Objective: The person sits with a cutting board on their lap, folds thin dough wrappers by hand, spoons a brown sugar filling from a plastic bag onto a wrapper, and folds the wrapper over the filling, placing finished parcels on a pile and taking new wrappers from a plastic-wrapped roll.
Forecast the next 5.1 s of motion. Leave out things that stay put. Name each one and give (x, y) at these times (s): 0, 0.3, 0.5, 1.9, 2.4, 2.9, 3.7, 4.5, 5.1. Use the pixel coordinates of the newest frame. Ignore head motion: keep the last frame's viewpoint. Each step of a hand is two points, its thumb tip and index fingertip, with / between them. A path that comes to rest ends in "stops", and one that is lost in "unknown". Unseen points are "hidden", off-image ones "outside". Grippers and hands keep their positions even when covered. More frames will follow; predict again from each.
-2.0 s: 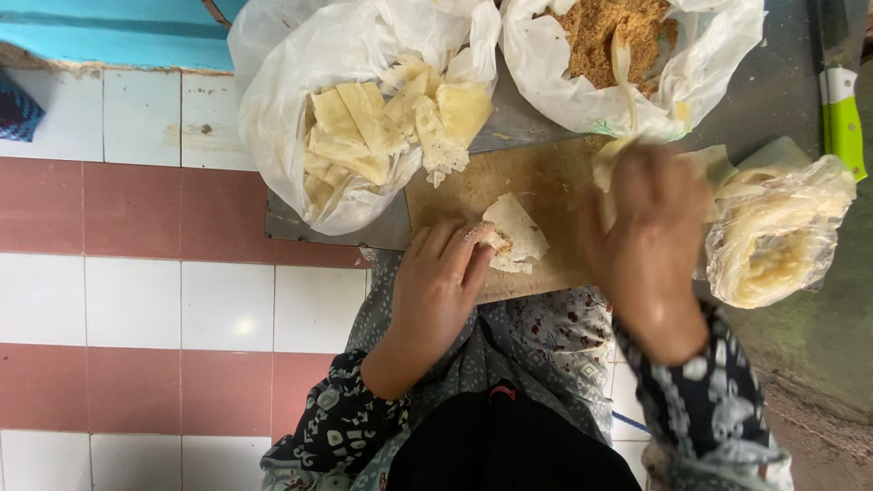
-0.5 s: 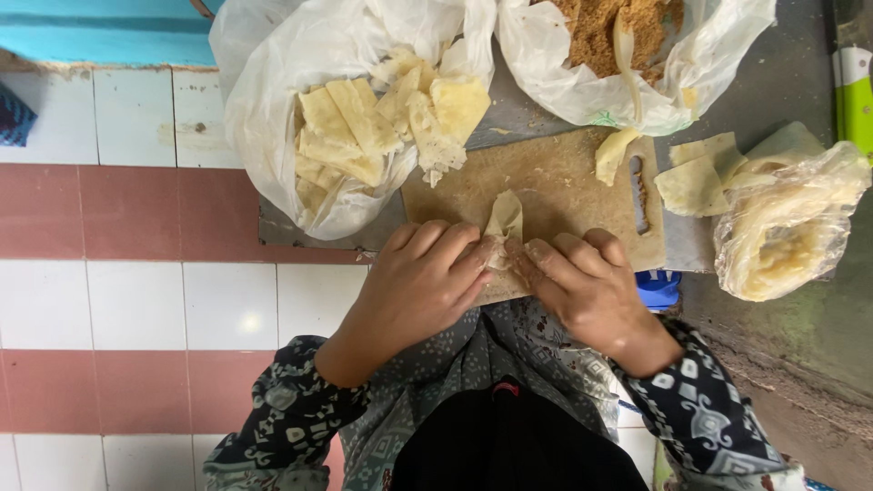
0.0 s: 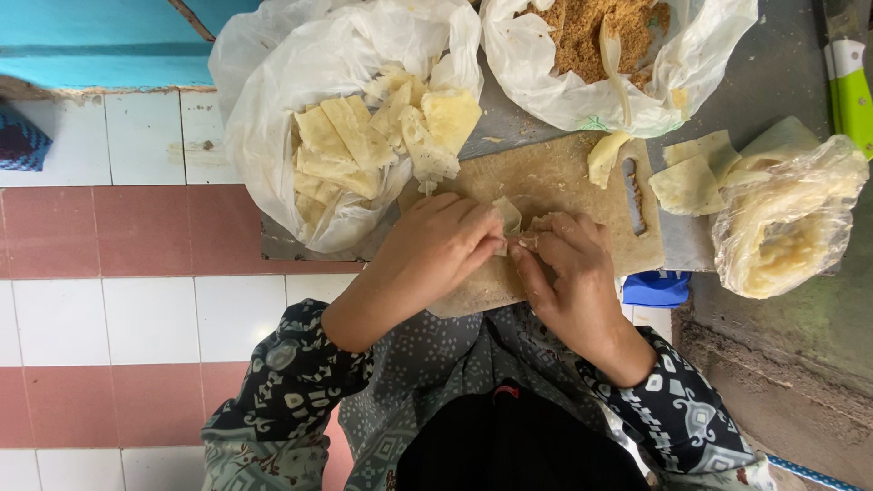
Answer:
thin dough wrapper: (506, 226) (502, 228) (504, 228) (504, 224) (494, 217) (495, 196) hidden hidden hidden
thin dough wrapper: (426, 147) (426, 147) (426, 147) (426, 147) (426, 147) (426, 147) (426, 147) (448, 121) (437, 176)
left hand: (496, 246)/(487, 235) (489, 261)/(483, 239) (491, 253)/(482, 235) (492, 243)/(498, 199) (490, 238)/(485, 219) (461, 247)/(455, 193) (600, 438)/(645, 388) (482, 238)/(482, 208) (431, 180)/(433, 160)
right hand: (513, 255)/(519, 243) (510, 253)/(516, 239) (508, 259)/(507, 240) (503, 246)/(518, 212) (503, 237)/(512, 207) (512, 225)/(512, 161) (566, 338)/(630, 233) (464, 116)/(478, 68) (506, 148)/(522, 79)

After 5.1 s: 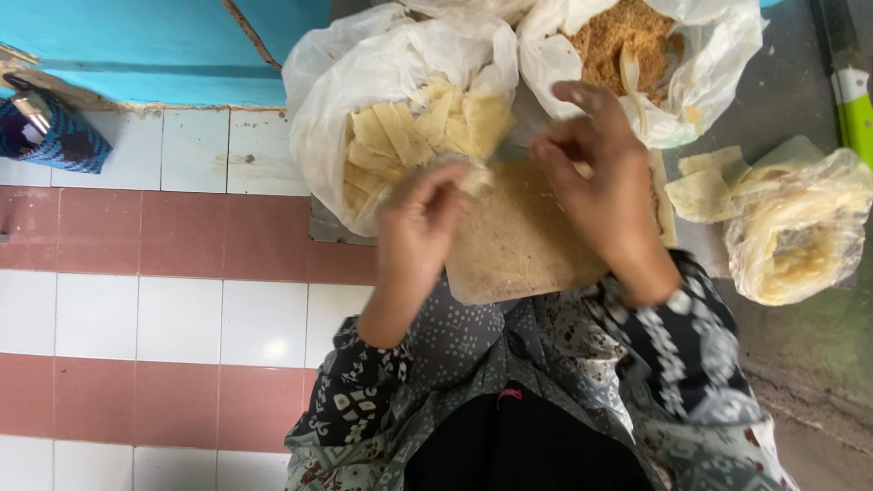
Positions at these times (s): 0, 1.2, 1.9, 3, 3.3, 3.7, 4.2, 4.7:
thin dough wrapper: (471, 176) (498, 162) (501, 216) (492, 226) (554, 250) (573, 269) (563, 259) (551, 242)
left hand: (465, 179)/(469, 161) (448, 183)/(452, 169) (481, 224)/(484, 211) (465, 210)/(480, 202) (518, 230)/(534, 222) (538, 241)/(555, 238) (557, 251)/(570, 238) (558, 227)/(557, 192)
right hand: (535, 150)/(552, 90) (609, 157)/(640, 132) (526, 190)/(527, 178) (537, 248)/(555, 223) (631, 261)/(640, 251) (662, 297)/(650, 289) (691, 276)/(694, 267) (616, 289)/(615, 273)

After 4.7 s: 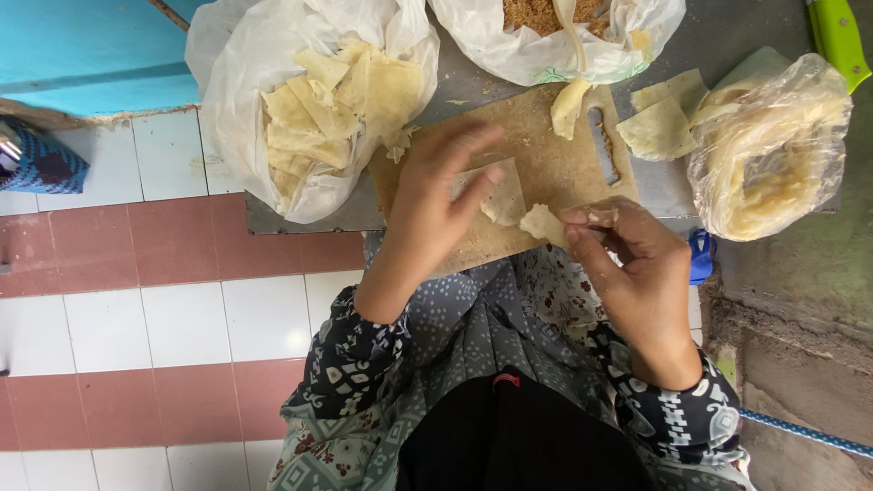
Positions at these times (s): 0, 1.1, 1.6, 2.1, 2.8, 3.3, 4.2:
thin dough wrapper: (496, 192) (499, 194) (487, 211) (483, 206) (490, 193) (488, 196) (499, 193)
cream plastic spoon: (570, 27) (570, 27) (570, 27) (570, 27) (570, 27) (570, 27) (602, 1)
left hand: (500, 174)/(494, 135) (476, 198)/(464, 194) (460, 230)/(475, 205) (473, 247)/(472, 216) (487, 255)/(480, 202) (466, 210)/(465, 186) (473, 199)/(465, 161)
right hand: (573, 233)/(569, 217) (522, 214)/(536, 199) (802, 183)/(791, 159) (791, 195)/(759, 185) (628, 198)/(582, 184) (561, 175)/(485, 152) outside

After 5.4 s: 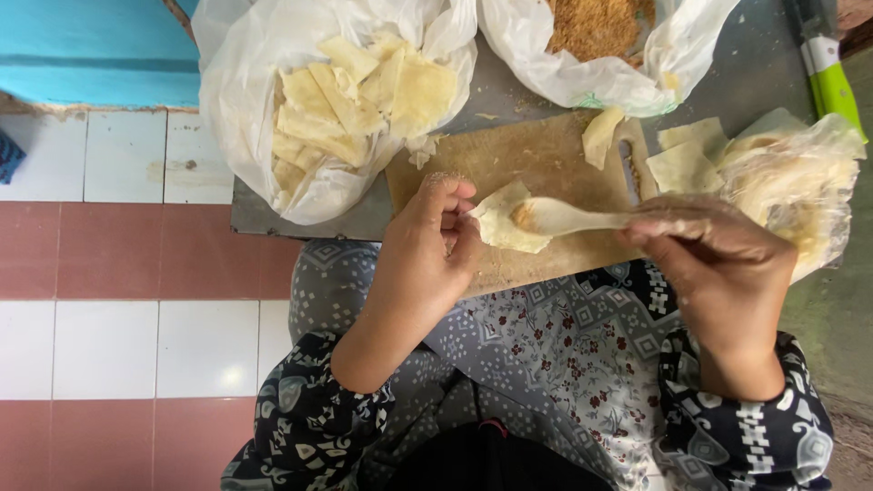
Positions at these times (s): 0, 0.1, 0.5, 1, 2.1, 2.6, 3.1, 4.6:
cream plastic spoon: (573, 218) (560, 229) (537, 227) (627, 36) (583, 35) stops
left hand: (475, 220)/(467, 193) (475, 222)/(467, 193) (476, 225)/(470, 191) (497, 228)/(495, 201) (492, 239)/(481, 223) (485, 263)/(489, 235) (469, 257)/(486, 238) (477, 231)/(481, 217)
right hand: (645, 223)/(641, 222) (628, 244)/(624, 237) (592, 311)/(569, 277) (655, 91)/(648, 36) (513, 243)/(505, 224) (513, 268)/(513, 240) (511, 259)/(520, 240) (510, 244)/(525, 231)

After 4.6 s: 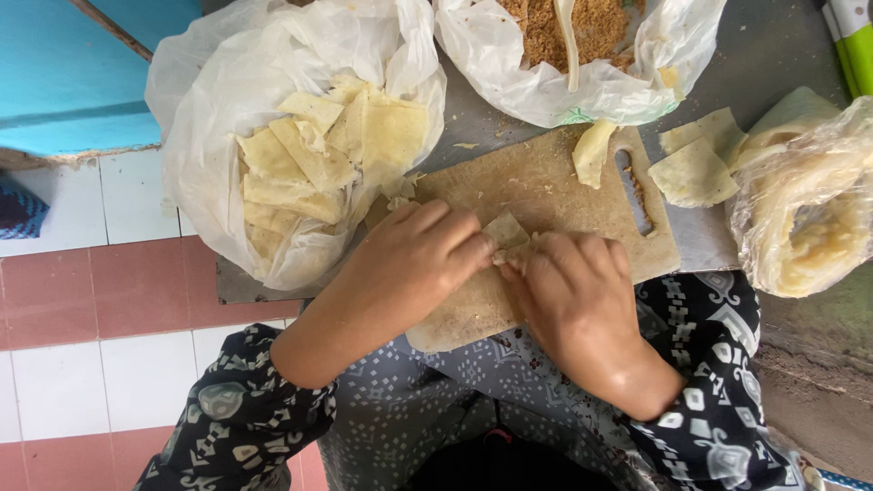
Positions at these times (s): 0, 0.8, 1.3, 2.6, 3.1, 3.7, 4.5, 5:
thin dough wrapper: (507, 241) (502, 238) (511, 237) (486, 227) (484, 167) hidden hidden hidden
thin dough wrapper: hidden hidden hidden hidden hidden (324, 105) (476, 216) (506, 250)
left hand: (473, 262)/(476, 247) (483, 252)/(466, 240) (484, 253)/(498, 230) (414, 193)/(379, 141) (20, 67)/outside (305, 96)/(303, 90) (443, 211)/(457, 204) (480, 251)/(479, 238)
right hand: (510, 272)/(525, 258) (511, 259)/(524, 247) (523, 245)/(526, 232) (512, 248)/(506, 202) (503, 172)/(490, 66) (403, 131)/(321, 88) (517, 227)/(542, 159) (582, 226)/(604, 181)

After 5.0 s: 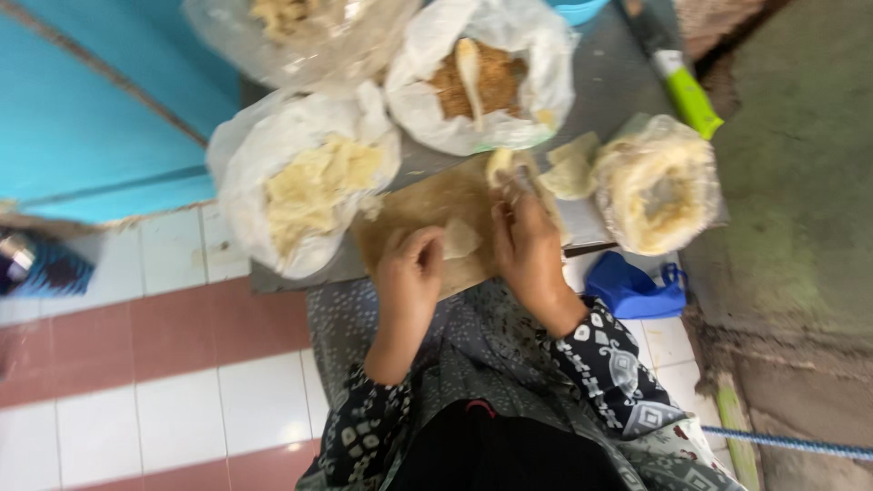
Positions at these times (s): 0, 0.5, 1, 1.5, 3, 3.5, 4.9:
thin dough wrapper: (457, 239) (446, 247) (450, 246) (446, 242) (456, 241) (447, 244) (433, 237)
cream plastic spoon: (471, 79) (471, 79) (471, 79) (471, 79) (494, 43) (527, 77) (436, 241)
left hand: (438, 241)/(438, 233) (429, 257)/(418, 227) (432, 254)/(422, 226) (435, 250)/(425, 234) (438, 246)/(427, 238) (429, 243)/(422, 245) (412, 257)/(396, 225)
right hand: (505, 216)/(512, 183) (658, 226)/(640, 203) (682, 213)/(663, 206) (477, 255)/(450, 225) (511, 83)/(526, 19) (563, 64)/(583, 47) (487, 236)/(504, 216)

